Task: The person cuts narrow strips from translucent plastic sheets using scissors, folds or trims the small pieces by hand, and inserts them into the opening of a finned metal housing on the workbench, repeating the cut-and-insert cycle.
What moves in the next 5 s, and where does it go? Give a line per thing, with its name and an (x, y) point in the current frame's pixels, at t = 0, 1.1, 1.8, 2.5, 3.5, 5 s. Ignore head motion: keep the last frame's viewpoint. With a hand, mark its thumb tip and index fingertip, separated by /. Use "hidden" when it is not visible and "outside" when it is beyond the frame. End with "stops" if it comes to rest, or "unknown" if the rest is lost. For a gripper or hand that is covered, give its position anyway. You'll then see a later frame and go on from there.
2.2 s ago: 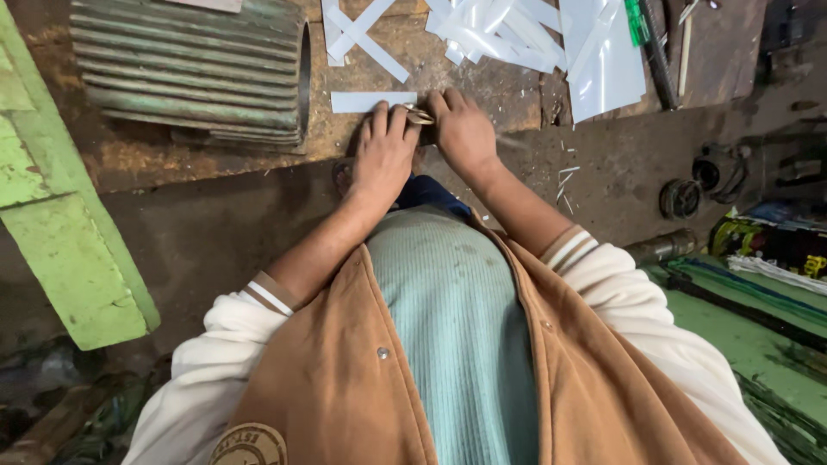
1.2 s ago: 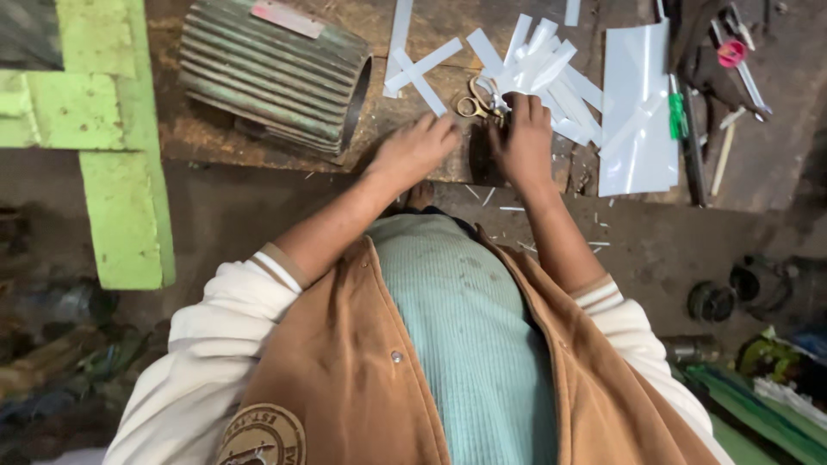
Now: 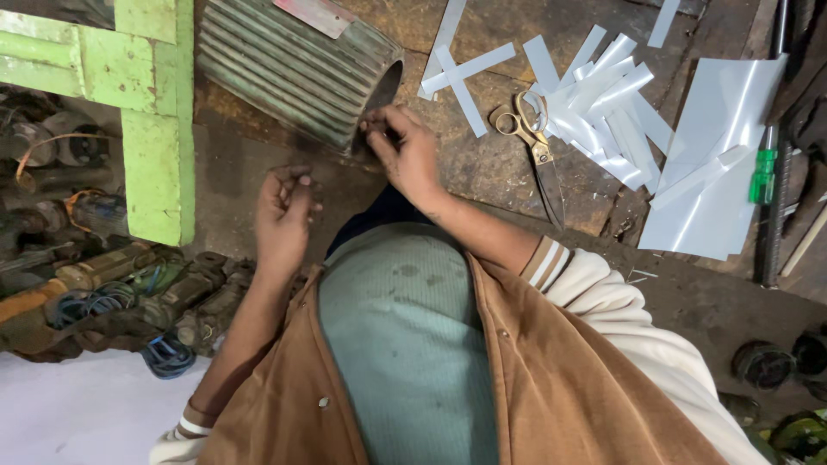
translucent plastic strip: hidden hidden hidden hidden (599, 73) (429, 227)
left hand: (305, 181)/(307, 172) (233, 153)/(239, 155) (198, 65)/(203, 33) (193, 57)/(197, 25) (452, 169)/(444, 141) (449, 185)/(451, 165)
right hand: (376, 137)/(375, 123) (373, 136)/(385, 122) (379, 164)/(369, 132) (397, 172)/(381, 137) (575, 118)/(590, 115) (463, 194)/(469, 188)

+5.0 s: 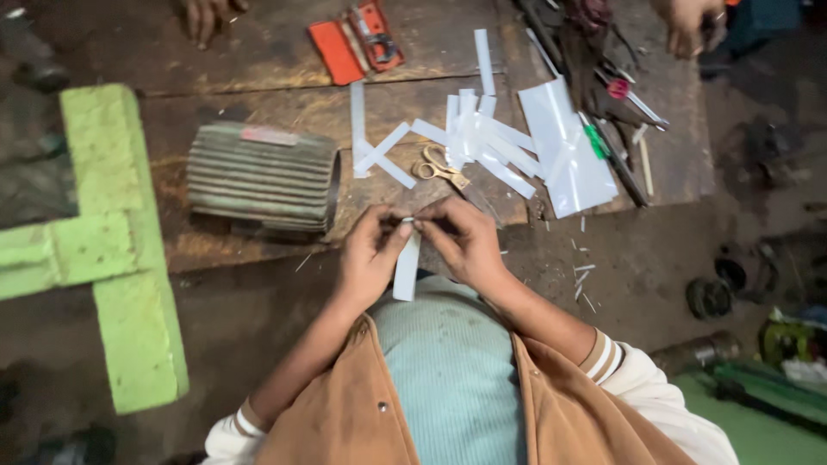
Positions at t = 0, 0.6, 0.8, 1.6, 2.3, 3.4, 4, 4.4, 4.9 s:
brass-handled scissors: (457, 180) (457, 180) (457, 180) (457, 180) (457, 180) (456, 195) (454, 191) (472, 232) (478, 212)
translucent plastic strip: (407, 264) (416, 248) (404, 249) (399, 263) (431, 237) (393, 199) (393, 197) (430, 204) (454, 231)
left hand: (408, 226)/(402, 214) (412, 251)/(407, 238) (410, 259)/(399, 227) (397, 248)/(395, 240) (425, 234)/(418, 229) (423, 226)/(427, 196) (431, 221)/(437, 207) (454, 241)/(468, 237) (452, 203)/(447, 197)
right hand: (422, 223)/(424, 217) (427, 245)/(434, 243) (421, 250)/(425, 238) (413, 265)/(420, 254) (436, 245)/(439, 238) (437, 191)/(445, 179) (441, 188)/(447, 174) (457, 199)/(457, 208) (466, 202)/(470, 198)

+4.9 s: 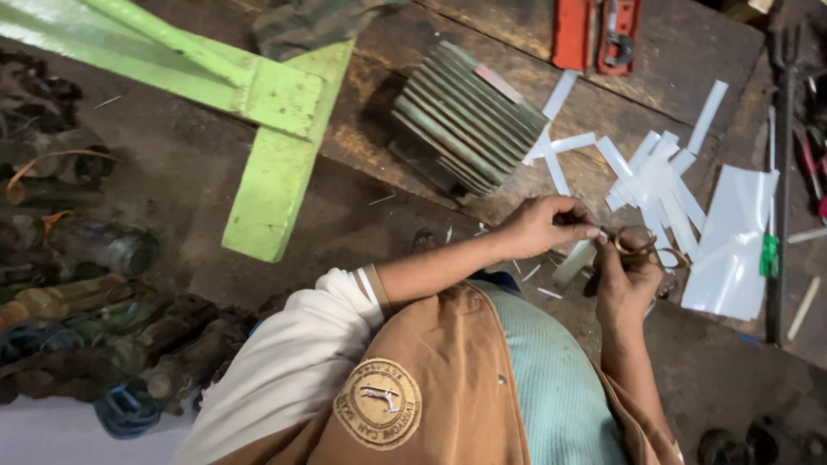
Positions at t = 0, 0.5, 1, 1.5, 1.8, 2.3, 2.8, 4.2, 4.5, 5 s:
brass-handled scissors: (612, 256) (603, 234) (591, 229) (592, 241) (616, 216) (622, 221) stops
translucent plastic strip: (576, 260) (529, 189) (535, 192) (536, 193) (520, 195) (546, 212) (452, 182) hidden (449, 181) hidden
left hand: (594, 233)/(587, 224) (563, 228)/(562, 222) (544, 240)/(564, 216) (546, 235)/(562, 219) (555, 231)/(568, 224) (535, 203)/(536, 193) (425, 231)/(424, 227) (354, 180)/(346, 196) (328, 92)/(325, 84) (359, 79)/(356, 72)
right hand: (604, 239)/(609, 238) (596, 218)/(612, 217) (575, 219)/(590, 200) (576, 225)/(586, 205) (601, 210)/(625, 194) (540, 223)/(558, 198) (456, 188)/(454, 177) (453, 186)/(463, 184) (454, 192)/(462, 186) (447, 187)/(457, 183)

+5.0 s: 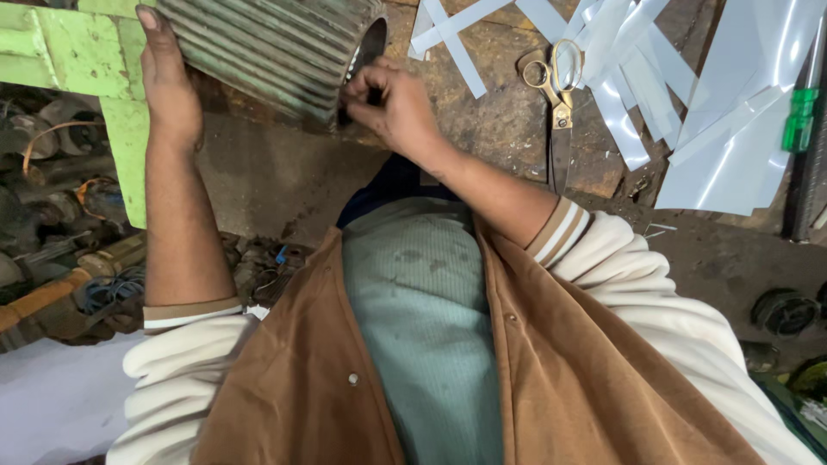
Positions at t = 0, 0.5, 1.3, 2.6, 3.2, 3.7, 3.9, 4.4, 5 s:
translucent plastic strip: (543, 17) (543, 17) (543, 17) (503, 28) (458, 165) (452, 200) (458, 203) (422, 221) (452, 178)
left hand: (141, 8)/outside (142, 6)/outside (277, 115)/(265, 111) (435, 165)/(433, 153) (457, 170)/(458, 148) (457, 182)/(462, 175) (462, 187)/(465, 182) (454, 188)/(454, 172) (454, 184)/(455, 144)
right hand: (351, 106)/(361, 98) (365, 118)/(385, 102) (539, 18)/outside (532, 38)/outside (482, 166)/(486, 156) (464, 214)/(467, 202) (470, 210)/(480, 211) (483, 193)/(491, 188) (472, 183)/(478, 168)

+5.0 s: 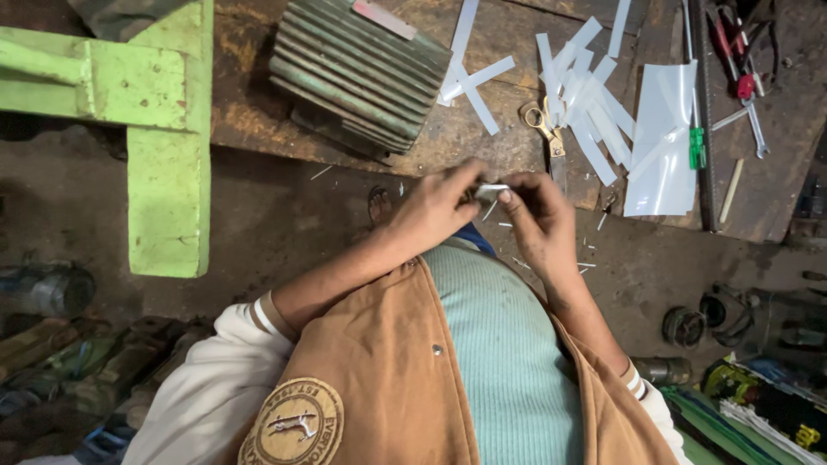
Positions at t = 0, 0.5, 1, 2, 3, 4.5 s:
brass-handled scissors: (554, 143) (554, 143) (554, 143) (554, 143) (539, 165) (561, 164)
translucent plastic strip: (491, 191) (486, 201) (481, 197) (523, 158) (469, 133) (461, 125)
left hand: (484, 201)/(486, 167) (478, 202)/(486, 180) (472, 188)/(475, 183) (519, 149)/(524, 142) (490, 178)/(507, 149) (516, 145)/(516, 140)
right hand: (502, 198)/(505, 185) (497, 197)/(513, 191) (489, 208)/(500, 200) (524, 163)/(533, 157) (506, 150)/(513, 135) (536, 154)/(554, 139)

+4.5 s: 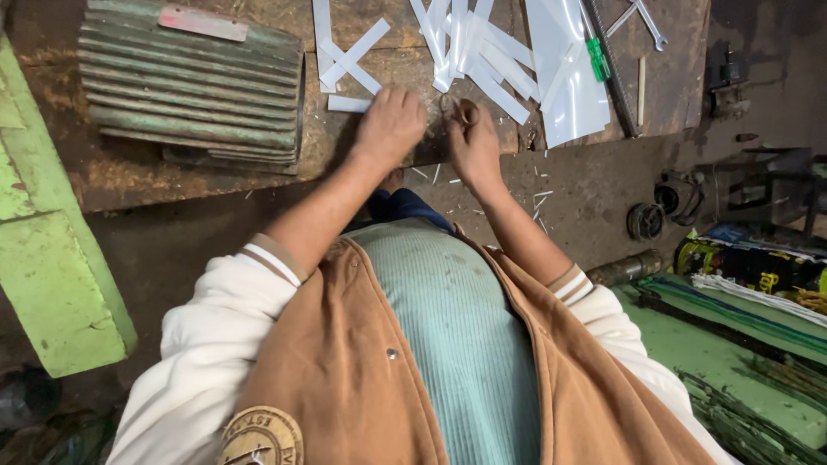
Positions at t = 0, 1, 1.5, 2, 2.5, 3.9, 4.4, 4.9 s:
brass-handled scissors: (461, 123) (448, 113) (458, 106) stops
green finned metal motor housing: (191, 85) (191, 85) (191, 85) (191, 85) (191, 85) (191, 85) (209, 98) (208, 99)
translucent plastic strip: (359, 106) (369, 108) (412, 107) (347, 114) hidden hidden hidden hidden
left hand: (422, 110)/(421, 104) (415, 147)/(420, 131) (397, 98)/(399, 77) (320, 154)/(311, 133) (243, 187)/(239, 175) (200, 200)/(196, 189) (164, 154)/(63, 130) (280, 164)/(223, 144)
right hand: (446, 112)/(459, 91) (429, 104)/(437, 81) (411, 125)/(421, 85) (345, 124)/(338, 102) (299, 105)/(290, 86) (310, 111)/(292, 92) (312, 104)/(306, 86) (369, 89)/(367, 68)

